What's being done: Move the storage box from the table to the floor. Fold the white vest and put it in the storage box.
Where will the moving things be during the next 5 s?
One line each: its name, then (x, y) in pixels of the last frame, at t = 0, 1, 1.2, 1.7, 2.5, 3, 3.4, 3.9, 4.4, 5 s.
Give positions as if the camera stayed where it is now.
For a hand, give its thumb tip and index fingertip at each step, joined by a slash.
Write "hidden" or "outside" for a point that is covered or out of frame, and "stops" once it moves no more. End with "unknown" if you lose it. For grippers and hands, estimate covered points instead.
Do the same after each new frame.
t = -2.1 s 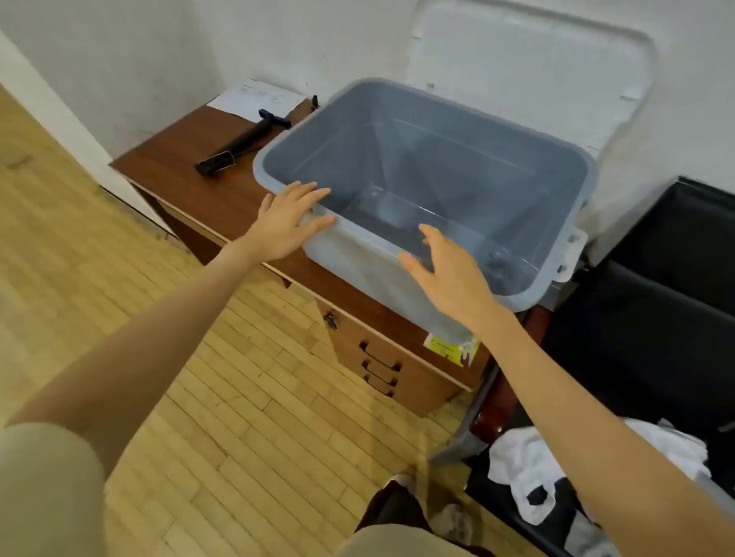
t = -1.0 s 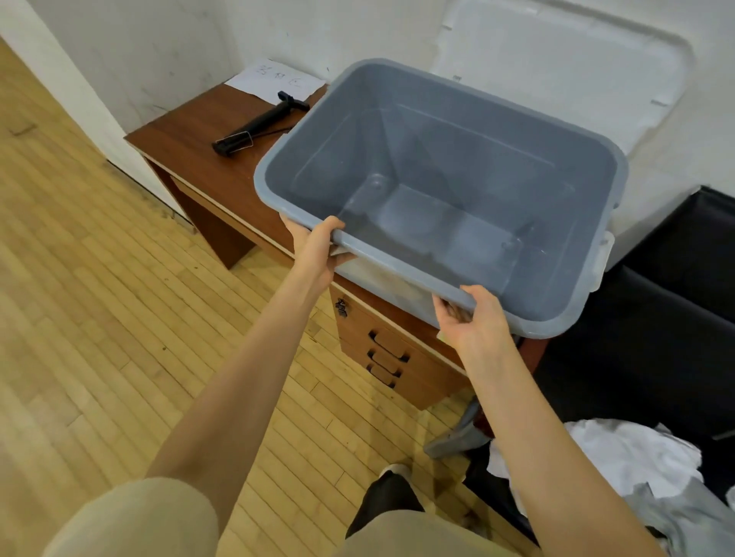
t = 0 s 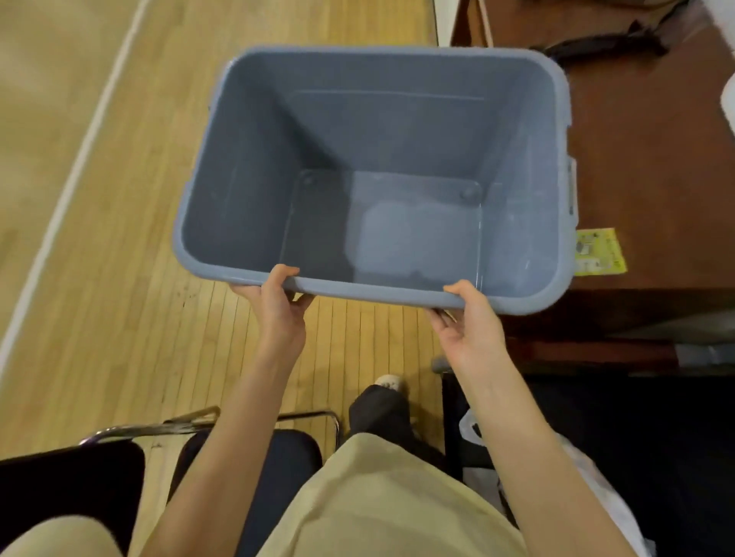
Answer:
blue-gray plastic storage box: (379, 184) (354, 322) (354, 321) (356, 325) (372, 352) stops
white vest: (597, 488) (597, 488) (597, 488) (597, 488) (597, 488) (597, 488) (597, 488) (549, 503) (527, 519) outside
left hand: (299, 275)/(250, 263) (329, 367)/(316, 369) (332, 373)/(317, 375) (326, 373)/(319, 380) (455, 392)/(458, 359) (493, 456)/(514, 442) (485, 389)/(483, 380) (485, 396)/(476, 385) (532, 466)/(534, 466) (573, 527)/(585, 531)
right hand: (439, 288)/(450, 281) (382, 369)/(383, 364) (383, 373)/(385, 368) (378, 373)/(382, 381) (492, 446)/(518, 444) (528, 539)/(549, 544) (479, 444)/(489, 441) (469, 425)/(469, 431) outside outside

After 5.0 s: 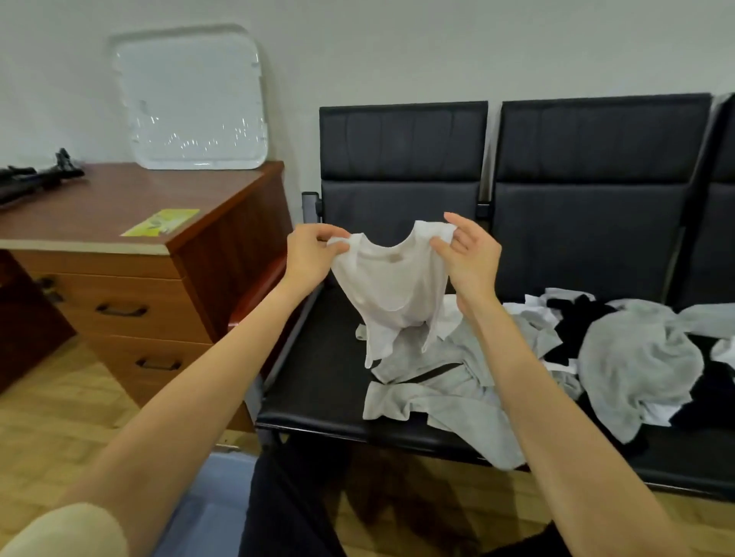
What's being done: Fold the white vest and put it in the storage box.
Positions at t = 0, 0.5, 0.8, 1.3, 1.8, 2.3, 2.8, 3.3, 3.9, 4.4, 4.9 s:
white vest: (393, 287) (405, 263) (424, 228) (410, 277) (416, 351) (418, 340) (417, 369) (417, 368) (409, 346) (412, 358) (413, 353)
left hand: (345, 240)/(348, 234) (312, 154)/(314, 161) (305, 47)/(306, 57) (328, 73)/(326, 81) (363, 270)/(367, 271) (375, 236)/(377, 235) (365, 304)/(361, 297) (371, 350)/(354, 354) (336, 303)/(331, 302) (348, 355)/(328, 351) (368, 393)/(366, 397)
right hand: (433, 241)/(442, 217) (475, 153)/(472, 150) (536, 37)/(538, 48) (509, 61)/(516, 70) (472, 264)/(475, 269) (453, 240)/(454, 244) (446, 313)/(446, 304) (456, 364)/(466, 352) (492, 295)/(488, 301) (475, 367)/(489, 354) (474, 396)/(482, 405)

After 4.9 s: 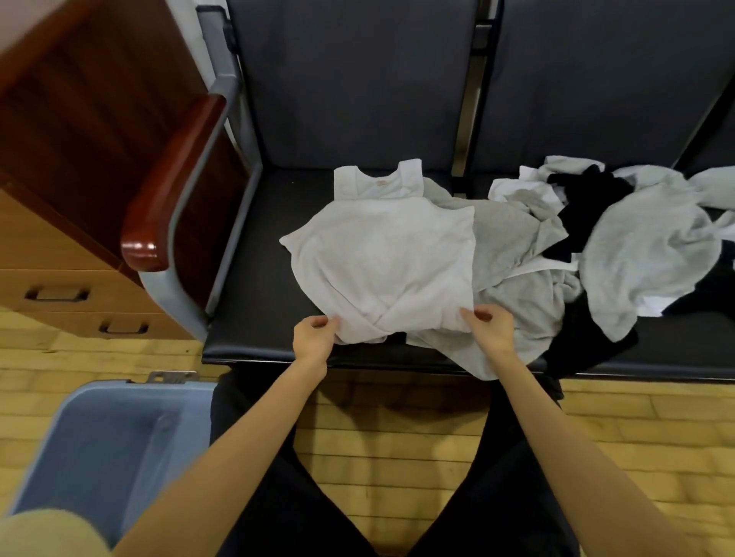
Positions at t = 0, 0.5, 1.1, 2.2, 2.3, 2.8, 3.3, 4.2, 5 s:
white vest: (388, 262) (389, 245) (378, 286) (374, 320) (376, 309) (380, 297) (381, 294) (382, 274) (379, 282)
left hand: (335, 317)/(333, 320) (305, 260)/(308, 266) (228, 271)/(215, 276) (264, 329)/(265, 336) (275, 308)/(281, 304) (305, 248)/(295, 236) (302, 221)/(296, 209) (345, 167)/(344, 164) (325, 148)/(322, 149)
right hand: (461, 310)/(471, 324) (473, 256)/(471, 262) (509, 297)/(510, 288) (474, 339)/(484, 313) (464, 315)/(470, 289) (448, 241)/(454, 227) (449, 219)/(452, 208) (406, 163)/(411, 159) (438, 147)/(436, 146)

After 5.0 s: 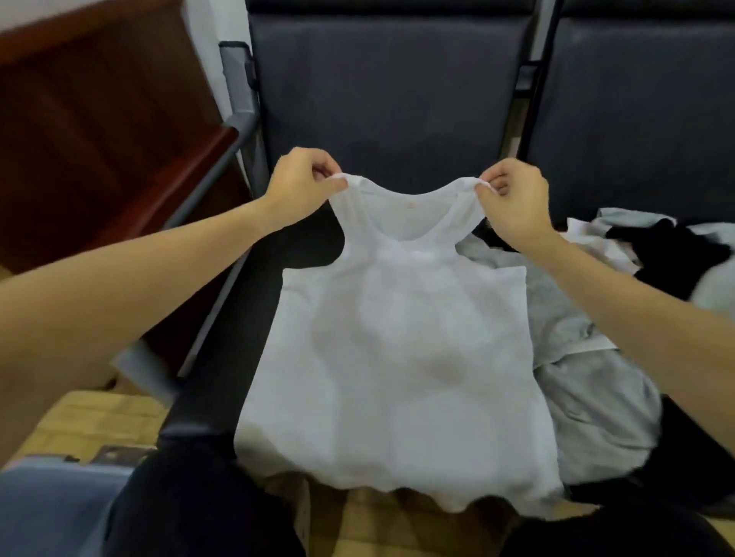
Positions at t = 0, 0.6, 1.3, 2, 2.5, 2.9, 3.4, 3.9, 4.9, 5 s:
white vest: (402, 350) (398, 382) (398, 385) (405, 443) (412, 408) (395, 328) (404, 318) (404, 318) (397, 315) (396, 312)
left hand: (344, 178)/(340, 181) (331, 384)/(337, 372) (283, 495)/(257, 481) (242, 464)/(239, 466) (231, 374)/(225, 379) (257, 252)/(262, 242) (315, 269)/(297, 244) (401, 293)/(399, 270) (527, 328)/(525, 332) (526, 330)/(522, 334)
right hand: (486, 183)/(482, 182) (459, 392)/(455, 381) (524, 513)/(563, 519) outside (614, 400)/(605, 395) (535, 256)/(528, 247) (485, 264)/(507, 234) (490, 262)/(489, 243) (523, 271)/(518, 292) (510, 262)/(516, 277)

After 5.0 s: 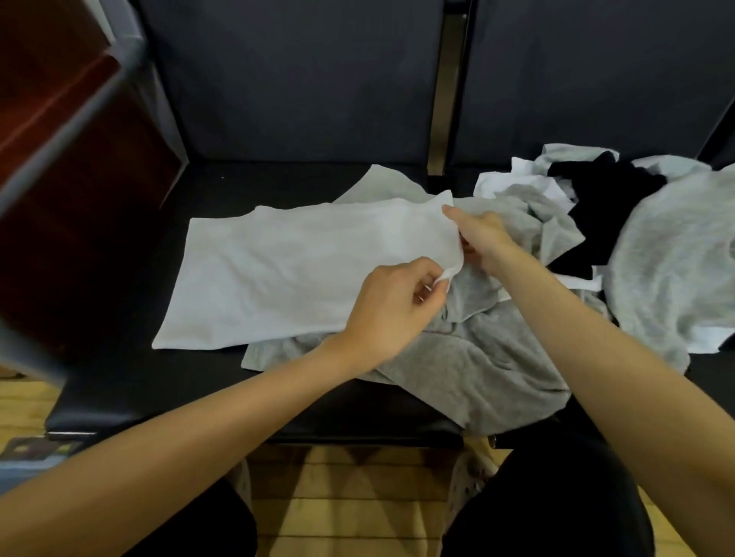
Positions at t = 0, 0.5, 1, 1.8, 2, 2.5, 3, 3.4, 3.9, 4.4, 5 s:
white vest: (316, 270) (271, 269) (265, 271) (273, 270) (276, 265) (254, 288) (240, 292) (250, 286) (208, 267) (16, 296) outside
left hand: (444, 279)/(442, 284) (322, 284)/(319, 290) (254, 314)/(252, 295) (326, 308)/(316, 293) (311, 315)/(310, 296) (221, 340)/(230, 334) (194, 346)/(199, 355) (211, 328)/(175, 346) (162, 301)/(149, 298) outside outside
right hand: (441, 207)/(452, 224) (351, 170)/(347, 179) (327, 194)/(325, 197) (358, 190)/(371, 195) (371, 170)/(378, 172) (250, 189)/(254, 186) (243, 214)/(243, 212) (254, 222)/(272, 197) (205, 207)/(225, 200) (80, 204)/(104, 191) outside

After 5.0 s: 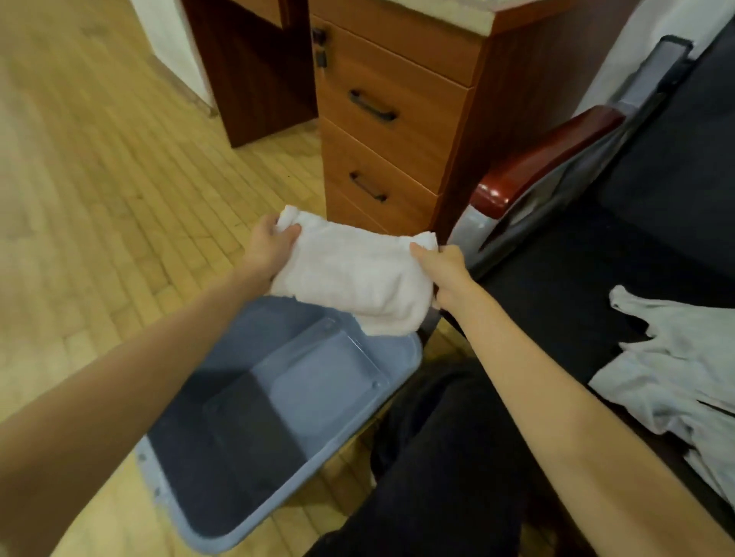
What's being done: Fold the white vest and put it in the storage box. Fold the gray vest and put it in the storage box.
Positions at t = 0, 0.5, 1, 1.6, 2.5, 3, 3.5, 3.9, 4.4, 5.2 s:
white vest: (354, 272) (329, 263) (306, 275) (329, 343) (339, 361) stops
gray vest: (683, 350) (683, 350) (683, 350) (683, 350) (683, 350) (683, 350) (683, 350) (683, 350) outside outside
left hand: (298, 222)/(291, 216) (314, 187)/(310, 198) (268, 226)/(262, 225) (301, 303)/(302, 297) (327, 294)/(321, 272) (535, 250)/(531, 210) (657, 420)/(653, 376) (660, 363)/(650, 337) (681, 345)/(662, 340) (637, 326)/(629, 319)
right hand: (411, 246)/(428, 247) (327, 296)/(310, 320) (352, 286)/(349, 295) (353, 365)/(355, 355) (357, 315)/(380, 296) (648, 330)/(686, 308) outside outside (730, 413)/outside outside

